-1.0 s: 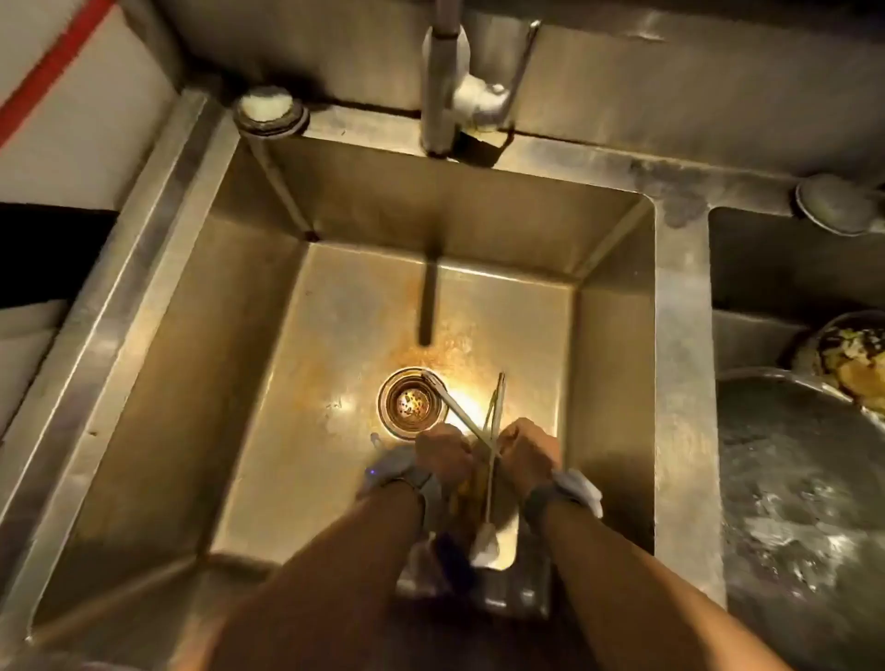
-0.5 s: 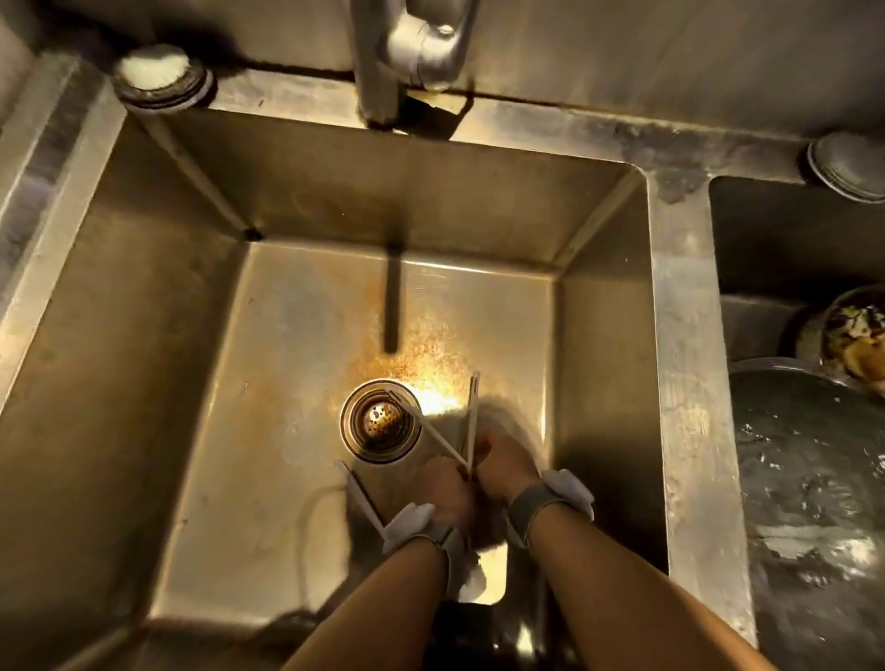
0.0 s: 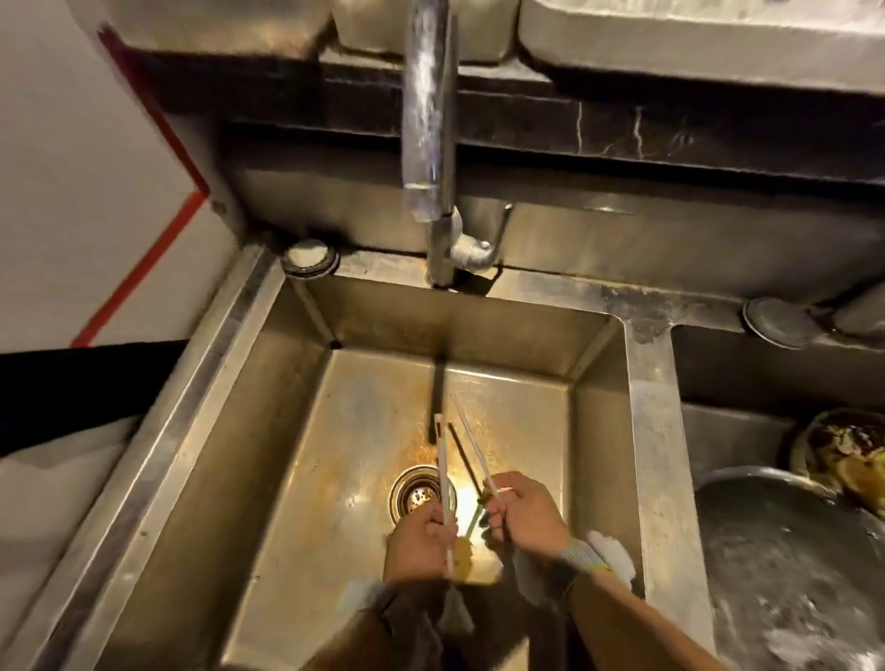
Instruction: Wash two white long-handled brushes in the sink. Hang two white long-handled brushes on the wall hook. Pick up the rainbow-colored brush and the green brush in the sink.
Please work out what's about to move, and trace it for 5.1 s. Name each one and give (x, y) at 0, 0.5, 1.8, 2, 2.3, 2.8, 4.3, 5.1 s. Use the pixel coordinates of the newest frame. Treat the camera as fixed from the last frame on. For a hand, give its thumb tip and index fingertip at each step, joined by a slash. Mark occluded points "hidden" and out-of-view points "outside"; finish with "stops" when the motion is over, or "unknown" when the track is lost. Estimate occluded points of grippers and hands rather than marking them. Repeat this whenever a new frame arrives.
white long-handled brush: (447, 515) (263, 415) outside outside outside outside outside outside
white long-handled brush: (492, 487) (335, 385) outside outside outside outside outside outside
left hand: (446, 530)/(453, 534) (233, 469)/(244, 445) outside outside outside outside (307, 458)/(308, 422) (427, 562)/(399, 555)
right hand: (497, 506)/(483, 498) (316, 416)/(291, 417) outside outside outside outside (411, 461)/(430, 442) (466, 506)/(485, 517)

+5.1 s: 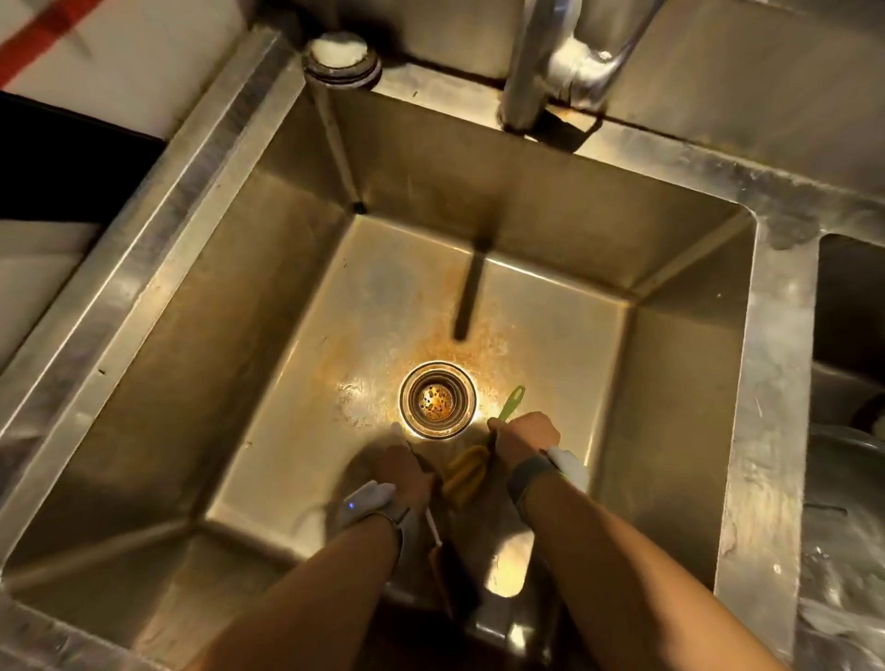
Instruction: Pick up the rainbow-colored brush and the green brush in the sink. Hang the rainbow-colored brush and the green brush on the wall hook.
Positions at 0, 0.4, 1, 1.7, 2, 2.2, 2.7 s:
rainbow brush with white handle: (431, 526) (410, 492) (76, 323) hidden hidden hidden hidden
green-handled brush with yellow sponge head: (488, 445) (497, 426) (368, 258) hidden hidden hidden hidden
left hand: (435, 465)/(404, 453) (408, 449)/(409, 450) (222, 270)/(236, 264) unknown
right hand: (487, 417)/(505, 432) (506, 404)/(508, 395) (375, 214)/(358, 194) unknown

